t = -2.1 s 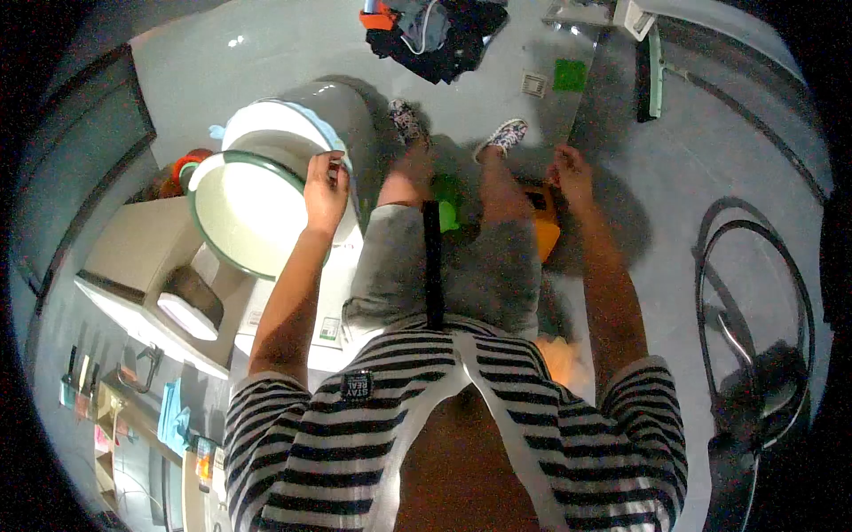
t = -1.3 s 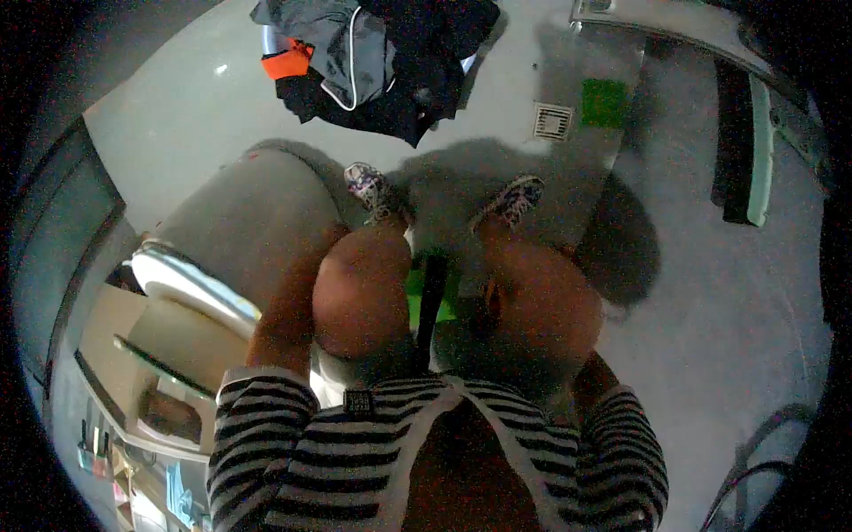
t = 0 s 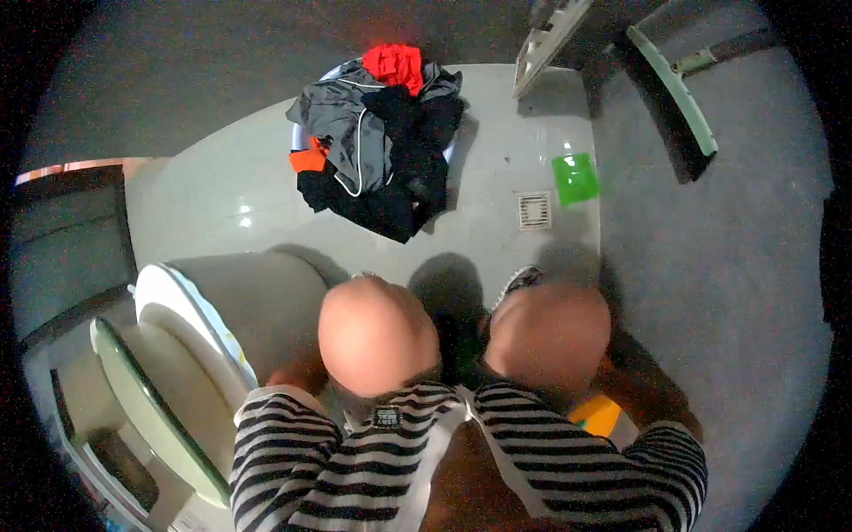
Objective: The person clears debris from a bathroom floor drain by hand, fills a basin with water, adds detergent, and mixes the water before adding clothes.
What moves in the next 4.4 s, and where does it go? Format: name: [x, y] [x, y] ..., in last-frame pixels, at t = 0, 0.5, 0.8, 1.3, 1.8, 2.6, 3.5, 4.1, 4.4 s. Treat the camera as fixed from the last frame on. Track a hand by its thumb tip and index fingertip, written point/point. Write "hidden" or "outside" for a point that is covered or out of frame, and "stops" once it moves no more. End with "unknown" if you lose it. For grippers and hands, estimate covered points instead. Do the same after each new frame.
basin piled with clothes: [378, 141] [378, 141] [378, 141] [383, 142] [339, 168] [261, 146] [285, 157] [289, 157] [292, 154]
mint green floor squeegee: [692, 66] [692, 66] [692, 66] [692, 66] [680, 57] [458, 146] [561, 171] [549, 198] [576, 258]
left hand: [344, 248]/[346, 247] [351, 197]/[353, 195] [350, 121]/[360, 109] [354, 198]/[369, 212] [331, 229]/[337, 229] [270, 199]/[272, 203] [295, 203]/[305, 205] [296, 203]/[307, 204] [296, 199]/[320, 203]
right hand: [560, 331]/[560, 324] [589, 305]/[587, 287] [599, 179]/[596, 155] [764, 89]/[779, 89] [703, 29]/[717, 39] [403, 146]/[409, 139] [542, 149]/[544, 148] [535, 176]/[539, 171] [550, 224]/[552, 220]

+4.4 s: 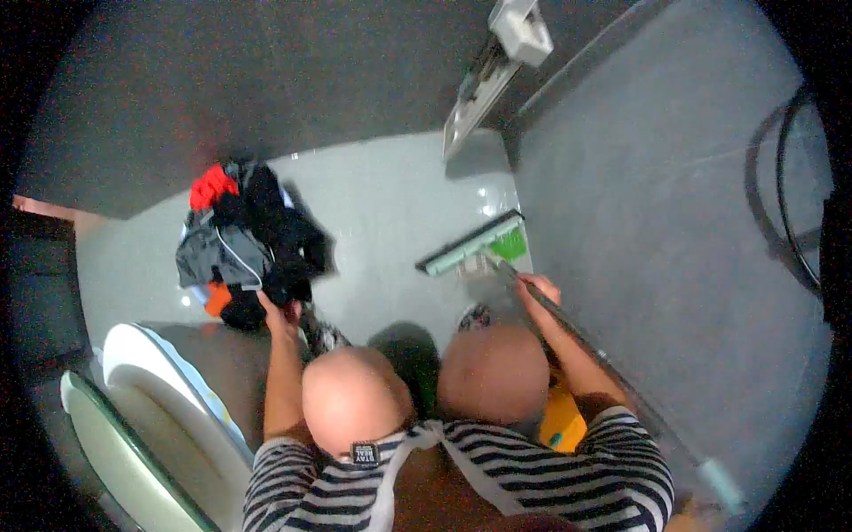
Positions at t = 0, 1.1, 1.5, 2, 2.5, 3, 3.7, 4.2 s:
basin piled with clothes: [249, 243] [303, 234] stops
mint green floor squeegee: [552, 309] [609, 150] [618, 165] [617, 76] [590, 76] stops
white flat mop: [499, 66] outside [478, 2] outside outside outside outside [392, 0]
left hand: [259, 289]/[284, 292] outside [539, 6]/outside [569, 70]/[529, 29] [579, 120]/[531, 75] [607, 163]/[585, 58] [95, 174]/[53, 157] [149, 266]/[146, 257]
right hand: [520, 282]/[522, 276] [553, 214]/[557, 213] [545, 222]/[550, 225] [580, 150]/[590, 150] unknown

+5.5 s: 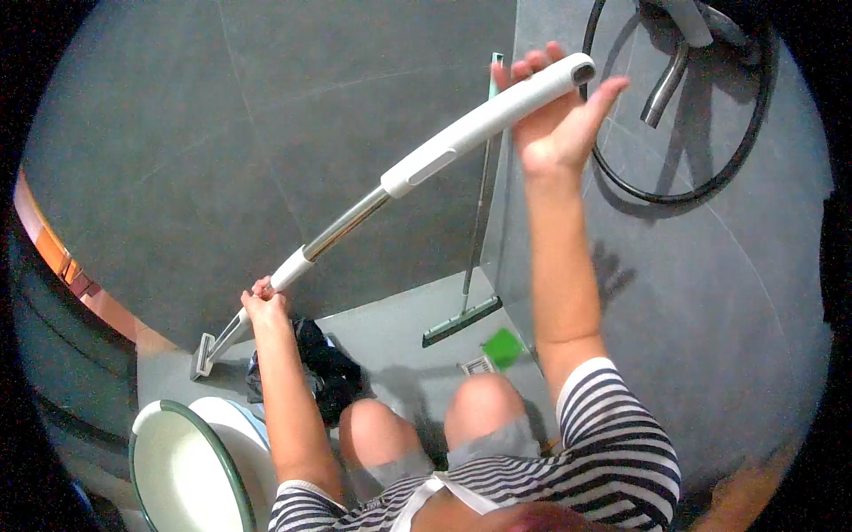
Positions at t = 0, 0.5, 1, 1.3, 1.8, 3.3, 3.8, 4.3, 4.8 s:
white flat mop: [366, 209] [287, 240] [263, 269] [304, 237] [362, 230] hidden [449, 29] [442, 24] [449, 57]
left hand: [244, 291]/[254, 292] [265, 318]/[253, 320] [248, 306]/[232, 295] [256, 305]/[248, 299] [272, 315]/[263, 306] unknown
right hand: [626, 85]/[561, 57] [500, 28]/[493, 57] outside/[482, 5] [552, 0]/outside [690, 59]/[641, 53] unknown

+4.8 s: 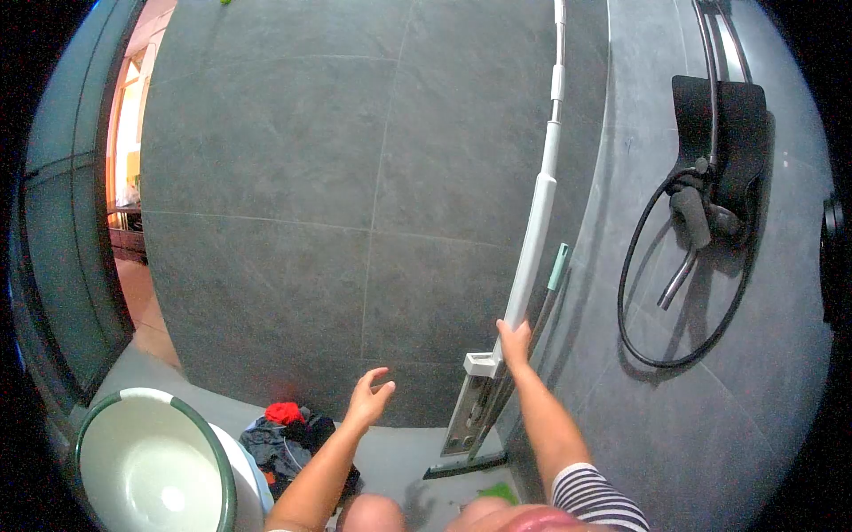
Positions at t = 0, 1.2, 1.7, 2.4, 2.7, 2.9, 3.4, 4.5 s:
mint green floor squeegee: [513, 383] [513, 383] [524, 376] [536, 414] [559, 455] [561, 437] [564, 450] hidden
white flat mop: [535, 239] [498, 335] [488, 367] [488, 367] [488, 367] [488, 367] hidden hidden
left hand: [393, 386]/[386, 372] [400, 392]/[394, 382] [403, 408]/[398, 401] [401, 476]/[397, 475] [393, 491]/[389, 490] [391, 501]/[387, 500] [379, 505]/[376, 505] unknown
right hand: [500, 322]/[513, 314] [491, 311]/[506, 311] [529, 324]/[554, 315] [562, 405]/[559, 418] [589, 439]/[585, 454] [592, 424]/[586, 440] [605, 442]/[598, 458] unknown

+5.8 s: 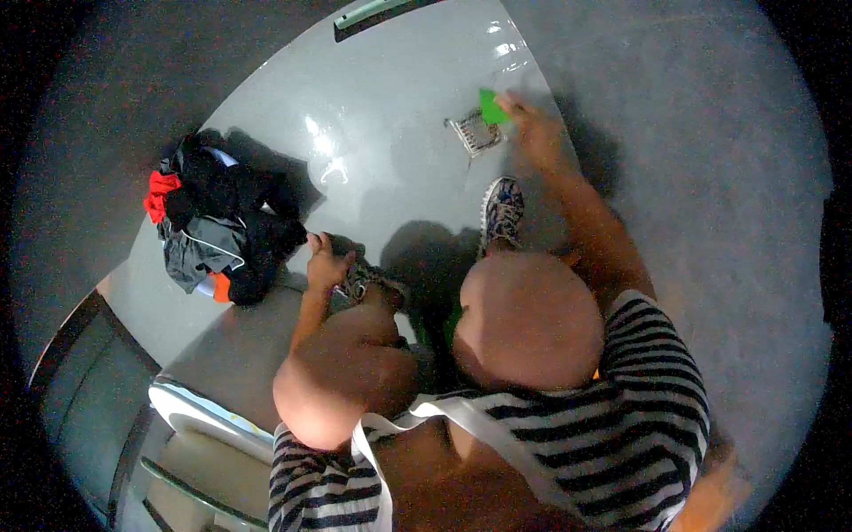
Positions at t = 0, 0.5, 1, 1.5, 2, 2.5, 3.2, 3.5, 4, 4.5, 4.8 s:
green silicone drain mat: [494, 106] [515, 104] [483, 42] stops
clump of hair debris: [449, 122] [449, 122] [449, 122] [445, 144] [441, 151] stops
right hand: [520, 125]/[503, 100] [517, 126]/[506, 105] [520, 69]/[523, 64] [457, 154]/[461, 129] [482, 165]/[504, 145] [452, 163]/[462, 135] [546, 183]/[570, 183] [512, 145]/[544, 146] [549, 163]/[572, 170] [504, 120]/[533, 106] [457, 141]/[470, 108]

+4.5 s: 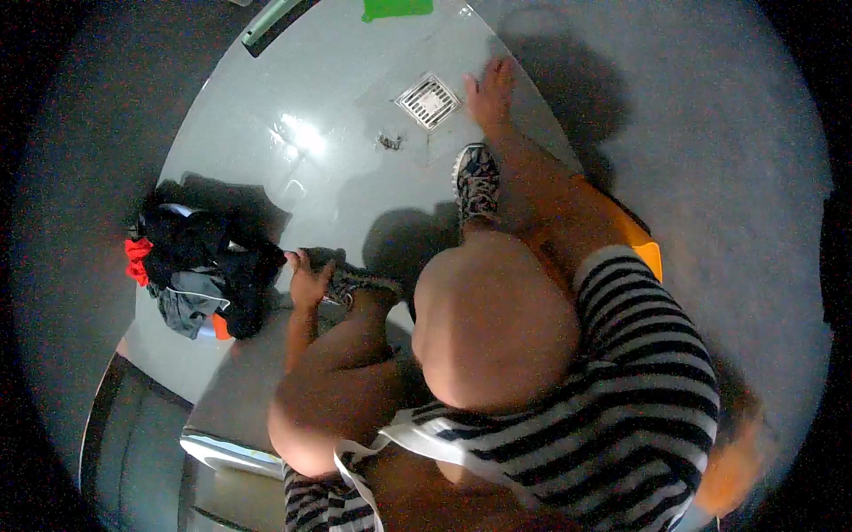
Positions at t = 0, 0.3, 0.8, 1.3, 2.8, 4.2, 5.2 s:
square metal drain grate: [427, 101] [427, 101] [427, 101] [427, 101] [426, 102] [408, 33] [408, 33]
right hand: [454, 86]/[483, 63] [405, 123]/[411, 84] [426, 141]/[439, 106] [474, 136]/[482, 120] [440, 90]/[432, 83] [435, 145]/[427, 123] [405, 163]/[392, 134]

